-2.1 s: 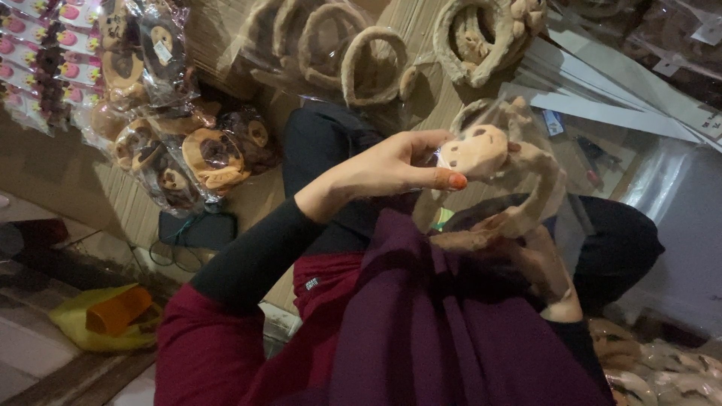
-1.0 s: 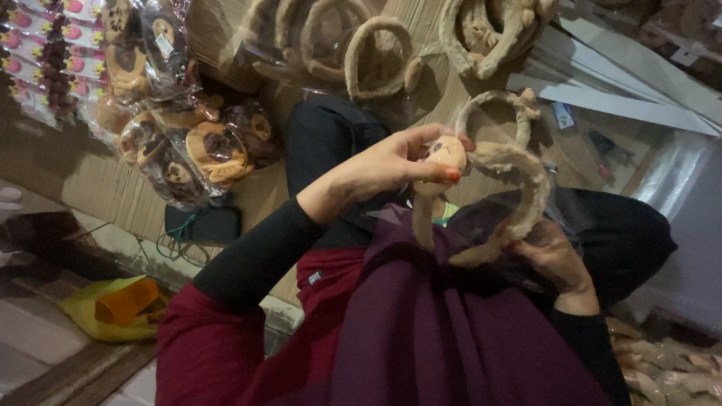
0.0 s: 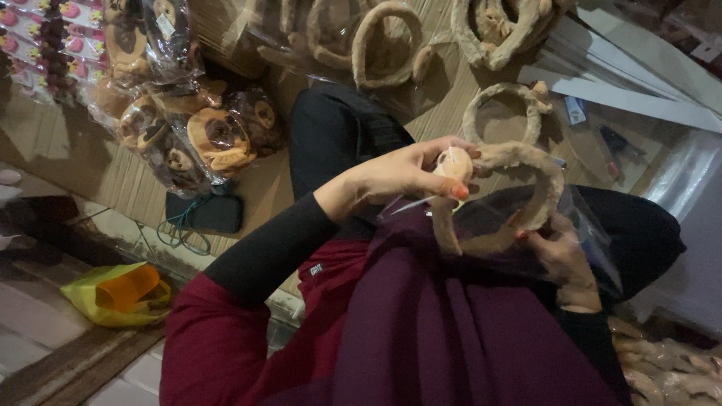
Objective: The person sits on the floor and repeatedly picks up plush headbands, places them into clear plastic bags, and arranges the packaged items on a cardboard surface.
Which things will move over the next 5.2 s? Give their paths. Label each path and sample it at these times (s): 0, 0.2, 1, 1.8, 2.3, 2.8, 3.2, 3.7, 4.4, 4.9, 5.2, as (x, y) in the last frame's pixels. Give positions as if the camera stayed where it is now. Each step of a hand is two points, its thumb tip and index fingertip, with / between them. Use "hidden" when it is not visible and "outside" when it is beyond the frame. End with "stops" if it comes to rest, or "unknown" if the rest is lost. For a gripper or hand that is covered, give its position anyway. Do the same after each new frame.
tan plush animal headband: (496, 198) (497, 197) (485, 135) (533, 101) (534, 122) (529, 145) (492, 175) (479, 174) (471, 182) (463, 187) (463, 187)
clear plastic bag: (502, 214) (501, 208) (483, 137) (556, 97) (545, 129) (545, 136) (489, 173) (474, 180) (467, 186) (462, 189) (461, 189)
left hand: (464, 191)/(481, 158) (472, 197)/(480, 163) (438, 133)/(442, 115) (478, 118)/(473, 114) (483, 126)/(494, 119) (458, 77)/(479, 124) (478, 91)/(487, 102) (469, 110)/(460, 119) (454, 124)/(458, 123) (441, 125)/(449, 123) (441, 124)/(451, 121)
right hand: (519, 232)/(521, 219) (513, 233)/(512, 222) (587, 216)/(590, 188) (634, 148)/(625, 122) (594, 149)/(606, 142) (591, 143)/(605, 137) (551, 145)/(548, 133) (527, 145)/(524, 136) (521, 154)/(521, 144) (515, 158)/(512, 144) (514, 158)/(509, 145)

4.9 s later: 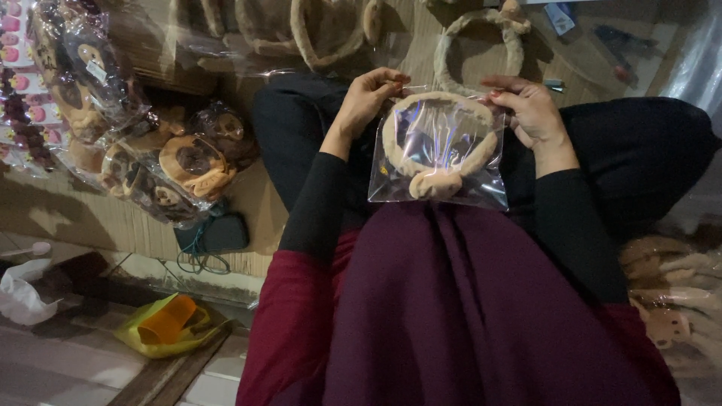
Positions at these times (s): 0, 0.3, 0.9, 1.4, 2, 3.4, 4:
tan plush animal headband: (440, 144) (438, 145) (431, 143) outside outside outside outside
clear plastic bag: (440, 147) (438, 147) (431, 143) outside outside outside outside
left hand: (398, 84)/(406, 80) (397, 84)/(408, 77) (383, 84)/(394, 68) outside outside (339, 84)/(332, 54) (341, 84)/(336, 51)
right hand: (490, 96)/(483, 81) (489, 97)/(480, 84) (499, 89)/(493, 75) (505, 80)/(498, 72) (498, 78)/(490, 72) outside outside

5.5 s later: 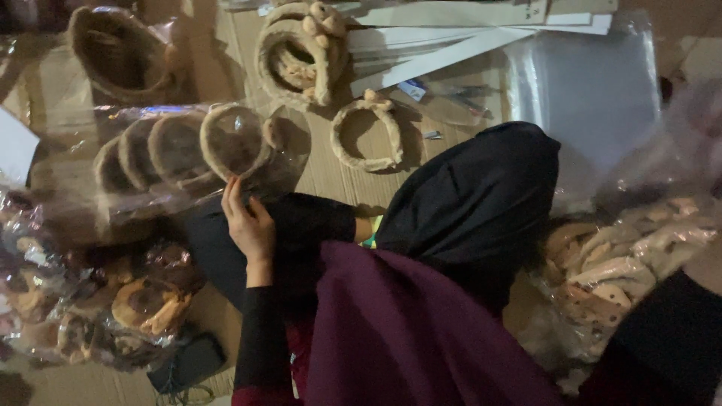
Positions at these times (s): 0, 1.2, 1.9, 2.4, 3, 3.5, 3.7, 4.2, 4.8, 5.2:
tan plush animal headband: (297, 61) (297, 61) (295, 68) (295, 73) (333, 98) (344, 137) (344, 139) (329, 185) (340, 226) (439, 126)
clear plastic bag: hidden (396, 183) (305, 218) (297, 222) (305, 222) (282, 186) (272, 179) (341, 198) (358, 214) (325, 187)
left hand: (252, 199)/(239, 179) (365, 214)/(337, 173) (267, 235)/(272, 226) (262, 226)/(272, 222) (263, 223)/(271, 217) (257, 196)/(273, 182) (255, 190)/(271, 175) (306, 192)/(309, 178) (314, 227)/(320, 208) (262, 200)/(291, 187)

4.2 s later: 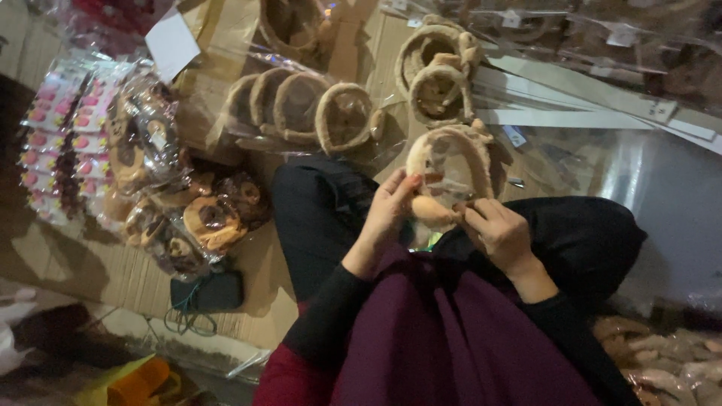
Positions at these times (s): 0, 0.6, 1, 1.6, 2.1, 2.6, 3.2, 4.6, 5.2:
tan plush animal headband: (448, 177) (447, 214) (570, 164) (597, 217) (447, 269) (530, 245) (607, 141) (486, 195) (501, 193)
clear plastic bag: (434, 197) (445, 217) (440, 177) (448, 185) (409, 239) (417, 236) (452, 156) (475, 198) (492, 194)
left hand: (419, 177)/(423, 166) (427, 205)/(436, 192) (411, 160)/(434, 160) (406, 247)/(421, 242) (397, 178)/(384, 182) (408, 186)/(420, 165) (434, 167)/(441, 163) (476, 195)/(466, 173) (404, 110)/(370, 67)
right hand: (462, 218)/(471, 222) (475, 202)/(472, 193) (595, 162)/(594, 156) (536, 195)/(527, 198) (422, 265)/(414, 261) (502, 224)/(502, 213) (634, 136)/(629, 127) (541, 196)/(532, 178) (546, 205)/(536, 173)

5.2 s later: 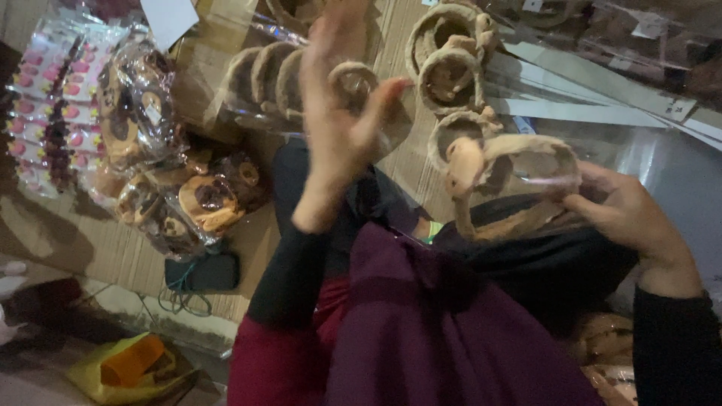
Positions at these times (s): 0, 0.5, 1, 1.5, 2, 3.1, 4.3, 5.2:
tan plush animal headband: (513, 186) (501, 192) (496, 198) (486, 207) (479, 212) (459, 219) (469, 153) (456, 189)
clear plastic bag: (502, 186) (467, 187) (491, 202) (478, 209) (490, 217) (476, 225) (482, 149) (452, 185)
left hand: (422, 92)/(389, 42) (389, 174)/(433, 142) (426, 176)/(448, 155) (415, 184)/(454, 155) (446, 194)/(448, 172) (445, 218)/(449, 191) (415, 160)/(422, 149) (418, 119)/(435, 110)
right hand: (557, 200)/(549, 167) (548, 210)/(541, 188) (540, 213)/(527, 196) (530, 224)/(521, 210) (515, 228)/(510, 209) (489, 235)/(488, 232) (549, 153)/(540, 145) (539, 142)/(529, 134)

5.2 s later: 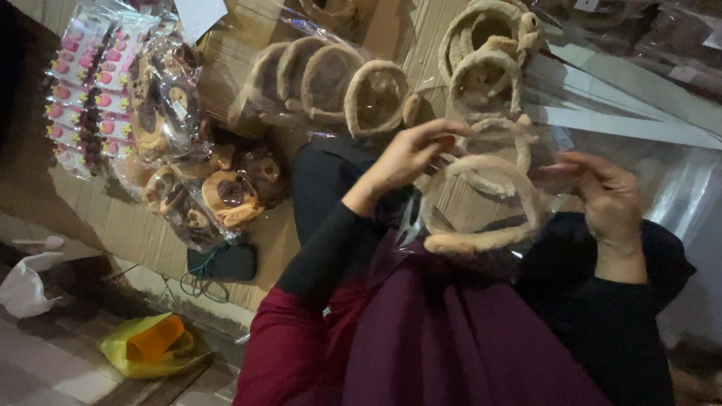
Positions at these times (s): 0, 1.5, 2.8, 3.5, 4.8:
tan plush animal headband: (481, 205) outside stops
clear plastic bag: (476, 203) (363, 0) stops
tan plush animal headband: (496, 152) (496, 152) (496, 152) (489, 162) (539, 163)
clear plastic bag: hidden hidden (421, 230) (435, 249) (411, 177)
left hand: (446, 136)/(465, 128) (406, 138)/(404, 105) (418, 193)/(429, 189) (419, 196)/(424, 203) (389, 164)/(407, 160)
right hand: (577, 167)/(567, 157) (586, 178)/(606, 156) (430, 270)/(413, 256) (513, 175)/(532, 151) (547, 198)/(568, 194)

